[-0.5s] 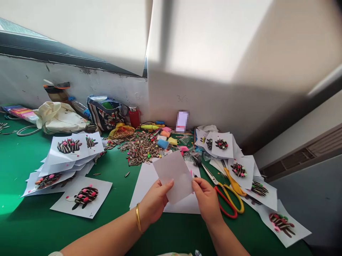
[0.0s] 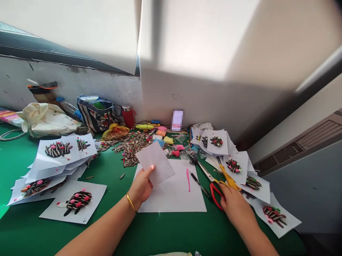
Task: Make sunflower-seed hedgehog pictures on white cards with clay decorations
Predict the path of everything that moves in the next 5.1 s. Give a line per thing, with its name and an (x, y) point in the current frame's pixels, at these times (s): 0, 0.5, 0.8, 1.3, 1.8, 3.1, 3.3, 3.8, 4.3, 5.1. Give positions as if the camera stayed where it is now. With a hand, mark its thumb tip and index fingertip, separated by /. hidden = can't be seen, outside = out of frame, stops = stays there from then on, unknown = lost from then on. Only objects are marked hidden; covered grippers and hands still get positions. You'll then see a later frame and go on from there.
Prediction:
small white paper card: (156, 164) (148, 161) (147, 160) (146, 161) (149, 161) (156, 167) (157, 169) (159, 170) (163, 176) (166, 179)
scissors with red and yellow handles: (214, 183) (198, 192) (181, 202) (183, 203) (183, 200) (183, 194) (182, 192) (184, 194) (184, 192) (186, 192)
left hand: (156, 166)/(156, 161) (150, 163)/(152, 159) (147, 163)/(149, 158) (146, 162)/(148, 159) (149, 163)/(151, 160) (157, 169)/(158, 163) (158, 171)/(160, 164) (158, 171)/(160, 165) (163, 175)/(166, 171) (166, 179)/(169, 176)

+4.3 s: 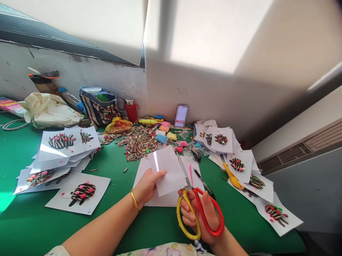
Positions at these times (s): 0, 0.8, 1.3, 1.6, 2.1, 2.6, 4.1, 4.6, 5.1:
small white paper card: (167, 171) (170, 174) (172, 177) (172, 178) (170, 173) (171, 172) (168, 186) (175, 183) (174, 183)
scissors with red and yellow handles: (190, 188) (191, 188) (192, 189) (193, 188) (215, 179) (222, 185) stops
left hand: (168, 171)/(169, 167) (170, 175)/(173, 172) (172, 177)/(174, 175) (173, 178)/(174, 176) (170, 174)/(171, 173) (172, 176)/(173, 171) (164, 182)/(168, 175) stops
right hand: (205, 189)/(182, 193) (203, 188)/(189, 199) (204, 187)/(191, 197) (204, 187)/(190, 195) (212, 186)/(214, 179) (202, 188)/(201, 173) (170, 182)/(167, 176) unknown

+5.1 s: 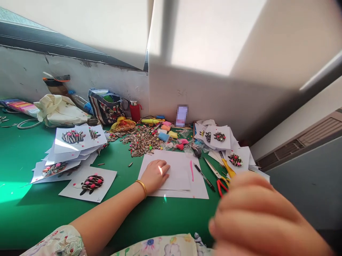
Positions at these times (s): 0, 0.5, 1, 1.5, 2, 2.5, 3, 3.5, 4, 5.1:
left hand: (168, 175)/(171, 169) (169, 171)/(171, 167) (171, 190)/(173, 169) (171, 188)/(173, 168) (171, 188)/(173, 168) (171, 193)/(174, 168) stops
right hand: (212, 205)/(204, 200) (189, 164)/(188, 159) (193, 166)/(189, 161) (195, 165)/(191, 161) (184, 165)/(181, 159) (177, 170)/(174, 161) stops

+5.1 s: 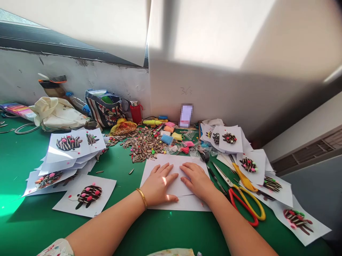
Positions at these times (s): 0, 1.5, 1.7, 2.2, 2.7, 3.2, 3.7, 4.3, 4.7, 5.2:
black pen: (216, 180) hidden (216, 167) (214, 165) (216, 161) (205, 170) (188, 179) (186, 183) (208, 177) (222, 185)
left hand: (177, 203)/(179, 175) (177, 198)/(178, 174) (177, 197)/(178, 173) (174, 185)/(172, 168) (167, 196)/(169, 170) (168, 195)/(169, 171) (168, 195)/(170, 171) (166, 191)/(170, 170) stops
right hand: (183, 178)/(180, 167) (193, 168)/(190, 164) (211, 167)/(212, 168) (216, 167)/(213, 163) (204, 158)/(203, 153) (197, 161)/(191, 159) (177, 180)/(175, 180) (176, 183)/(175, 185) (195, 176)/(195, 178) (207, 177)/(205, 176)

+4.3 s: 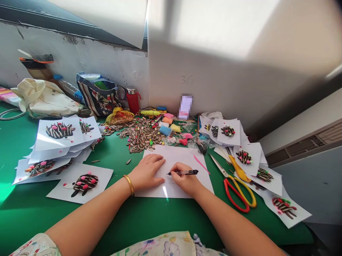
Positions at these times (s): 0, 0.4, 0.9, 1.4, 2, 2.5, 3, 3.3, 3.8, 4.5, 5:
black pen: (184, 173) (205, 167) (218, 174) (184, 171) (182, 173) (182, 173) (183, 172) (183, 171) (185, 170) (182, 173) (187, 169)
right hand: (173, 173)/(172, 175) (193, 167)/(192, 168) (204, 168)/(202, 167) (173, 171)/(171, 174) (173, 174)/(171, 176) (172, 174)/(171, 177) (173, 171)/(172, 173) (173, 169)/(171, 171) (174, 170)/(172, 172) (172, 174)/(170, 177) (178, 171)/(176, 173)

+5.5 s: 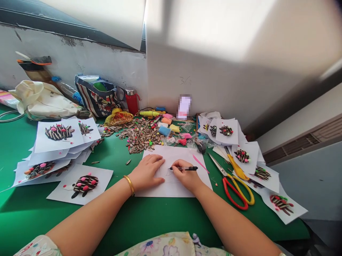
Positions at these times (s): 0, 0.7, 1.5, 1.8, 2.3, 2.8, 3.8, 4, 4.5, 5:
black pen: (184, 169) (185, 168) (187, 168) (184, 168) (182, 168) (189, 164) (190, 172) (189, 173) (195, 170) (198, 167)
right hand: (174, 167)/(172, 169) (175, 167)/(174, 169) (178, 168)/(177, 171) (174, 167)/(172, 169) (173, 166)/(171, 168) (181, 161)/(178, 162) (179, 172)/(176, 173) (178, 173)/(176, 174) (184, 170)/(182, 172) (188, 166)/(187, 168)

